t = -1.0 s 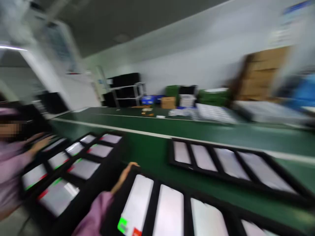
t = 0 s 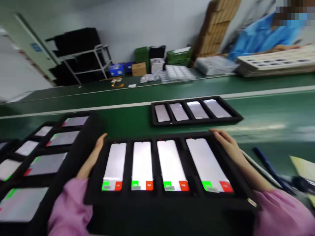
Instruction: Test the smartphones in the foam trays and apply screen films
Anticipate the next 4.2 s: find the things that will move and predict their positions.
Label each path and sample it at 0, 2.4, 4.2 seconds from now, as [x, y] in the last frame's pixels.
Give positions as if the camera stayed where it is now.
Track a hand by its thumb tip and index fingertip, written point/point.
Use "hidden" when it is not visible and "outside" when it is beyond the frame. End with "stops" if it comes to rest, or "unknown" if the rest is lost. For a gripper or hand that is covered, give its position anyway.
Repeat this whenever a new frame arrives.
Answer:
clear screen film: hidden [206, 162] [170, 164]
right hand: [209, 134]/[206, 131] [219, 156]/[217, 161] [180, 188]/[184, 189]

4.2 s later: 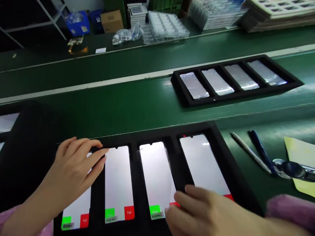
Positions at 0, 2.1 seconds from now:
clear screen film: [160, 177] [124, 185]
left hand: [101, 159]/[108, 152] [67, 160]/[72, 156]
right hand: [174, 224]/[180, 226] [127, 223]/[132, 228]

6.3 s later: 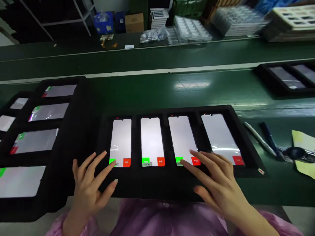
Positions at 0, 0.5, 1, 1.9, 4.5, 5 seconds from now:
left hand: [112, 177]/[116, 165] [137, 173]/[141, 159] [133, 155]/[129, 138] unknown
right hand: [190, 182]/[184, 163] [259, 174]/[241, 159] [240, 137]/[226, 128] [230, 141]/[225, 133] [219, 160]/[222, 136] [216, 157]/[211, 144]

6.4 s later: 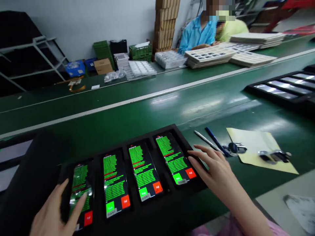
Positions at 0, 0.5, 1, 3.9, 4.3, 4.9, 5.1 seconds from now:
black foam tray of phones: [130, 178] [128, 180] [137, 171] [113, 107] [113, 104] [117, 104] [121, 105]
smartphone: [175, 158] [171, 159] [180, 154] hidden [197, 151] stops
right hand: [191, 157]/[187, 152] [177, 162]/[175, 151] [189, 149]/[183, 141] unknown

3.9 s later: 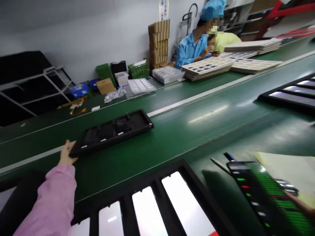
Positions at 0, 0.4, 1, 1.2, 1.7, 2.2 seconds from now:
black foam tray of phones: [112, 133] [113, 130] [116, 131] [120, 135] stops
left hand: [80, 135]/[82, 137] [86, 140]/[83, 140] [124, 138]/[116, 141] [125, 145]/[118, 148] [142, 196]/[140, 200] [148, 192]/[146, 189]

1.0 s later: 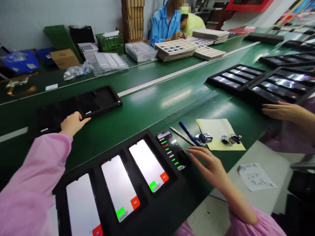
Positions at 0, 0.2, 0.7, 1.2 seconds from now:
left hand: [90, 117]/[82, 121] [91, 123]/[83, 127] [110, 163]/[109, 167] [115, 158]/[114, 157]
right hand: [191, 154]/[185, 150] [175, 151]/[171, 146] [140, 145]/[140, 145] [133, 147]/[136, 148]

